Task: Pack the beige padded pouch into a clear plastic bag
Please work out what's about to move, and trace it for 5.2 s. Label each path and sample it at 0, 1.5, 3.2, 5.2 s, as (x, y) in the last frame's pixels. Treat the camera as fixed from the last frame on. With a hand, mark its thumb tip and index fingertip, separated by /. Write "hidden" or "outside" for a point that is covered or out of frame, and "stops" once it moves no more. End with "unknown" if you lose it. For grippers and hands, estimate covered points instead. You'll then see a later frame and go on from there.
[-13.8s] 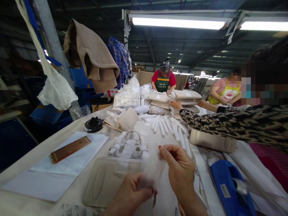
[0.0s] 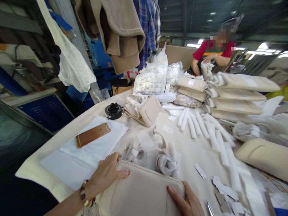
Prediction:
beige padded pouch: (142, 193) (147, 194) (144, 195) (145, 203)
translucent white wrapping strip: (145, 142) (150, 139) (149, 174) (146, 183)
left hand: (124, 171)/(121, 164) (155, 158)/(161, 153) (153, 153)/(155, 152) outside/(149, 189)
right hand: (171, 186)/(173, 190) (172, 186)/(174, 191) (158, 184)/(149, 182) unknown

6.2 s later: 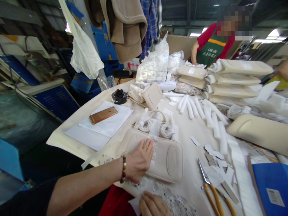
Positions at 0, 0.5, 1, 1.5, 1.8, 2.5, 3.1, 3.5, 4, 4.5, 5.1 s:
beige padded pouch: (152, 156) (154, 152) (157, 142) (152, 154) (153, 156) (149, 148) (149, 147) (151, 153) stops
translucent white wrapping strip: (153, 141) (154, 140) (141, 183) (142, 177) (152, 143) (153, 130) (155, 122) (156, 123) (153, 133) (152, 135) (153, 136)
left hand: (141, 172)/(154, 148) (139, 168)/(154, 144) (144, 146)/(149, 141) (140, 166)/(153, 146) (142, 170)/(153, 148) (153, 168)/(154, 148) (149, 157)/(153, 151) (149, 167)/(153, 149) (145, 166)/(153, 148) (143, 162)/(150, 141) (147, 150)/(150, 149)

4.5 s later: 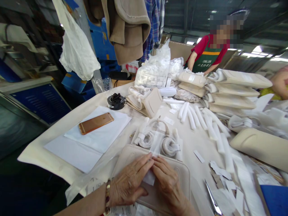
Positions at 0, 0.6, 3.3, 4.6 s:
translucent white wrapping strip: (154, 153) (155, 154) (152, 164) (154, 155)
left hand: (143, 188)/(153, 163) (149, 174)/(151, 172) (148, 195)/(158, 172) (143, 189)/(146, 186)
right hand: (157, 170)/(148, 164) (156, 178)/(149, 173) unknown

